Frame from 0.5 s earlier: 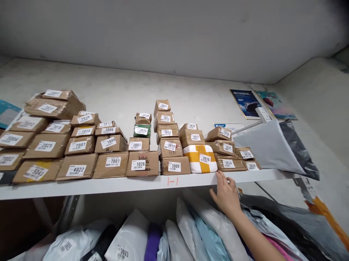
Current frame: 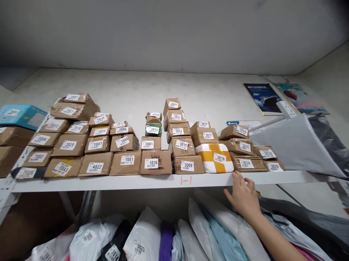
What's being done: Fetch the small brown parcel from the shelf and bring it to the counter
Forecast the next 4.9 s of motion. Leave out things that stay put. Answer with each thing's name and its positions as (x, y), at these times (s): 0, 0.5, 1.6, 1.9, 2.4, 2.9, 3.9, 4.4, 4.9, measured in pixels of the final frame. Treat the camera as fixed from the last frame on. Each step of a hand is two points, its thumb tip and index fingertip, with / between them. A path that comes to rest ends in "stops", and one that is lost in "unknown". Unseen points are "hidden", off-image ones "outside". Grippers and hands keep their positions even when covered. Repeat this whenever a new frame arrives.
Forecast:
small flat brown parcel: (120, 124) (120, 124) (120, 124) (120, 124) (120, 124) (120, 124) (137, 119) outside hidden

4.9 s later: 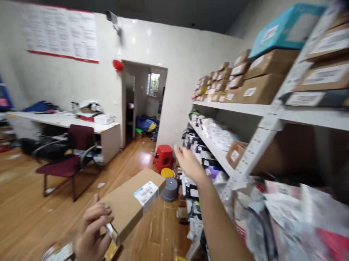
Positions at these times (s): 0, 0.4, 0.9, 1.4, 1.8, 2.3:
small flat brown parcel: (134, 201) (146, 176) (135, 153) (102, 140) (64, 135) outside
left hand: (110, 223)/(111, 220) (132, 179)/(129, 177) (126, 152)/(122, 155) (92, 139)/(89, 141) (49, 134)/(46, 137) outside
right hand: (172, 146)/(173, 152) (161, 167)/(160, 167) (148, 145)/(145, 148) (114, 132)/(111, 135) (77, 126)/(74, 129) outside

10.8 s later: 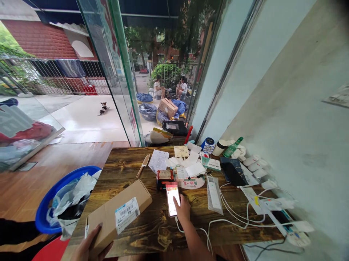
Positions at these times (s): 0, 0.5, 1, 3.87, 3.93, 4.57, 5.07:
small flat brown parcel: (119, 215) (121, 205) (127, 195) (69, 217) stops
smartphone: (173, 199) (175, 220) (153, 235) (119, 216) (122, 215) (138, 206) (138, 208)
left hand: (101, 222)/(100, 225) (101, 215)/(100, 214) (110, 205)/(110, 202) (104, 225)/(119, 201) (106, 223)/(120, 200) (98, 213)/(111, 197) (122, 207)/(133, 194)
right hand: (173, 196)/(176, 197) (173, 216)/(170, 208) (161, 227)/(150, 226) unknown

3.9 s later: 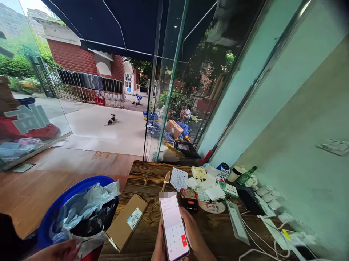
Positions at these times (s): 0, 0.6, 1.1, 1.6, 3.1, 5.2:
smartphone: (174, 225) (189, 217) (188, 220) (194, 223) (193, 221) (190, 227)
left hand: (166, 230)/(165, 212) (155, 219)/(156, 207) (177, 216)/(175, 207) (181, 219)/(190, 209) (181, 217)/(179, 205) (180, 218)/(179, 208)

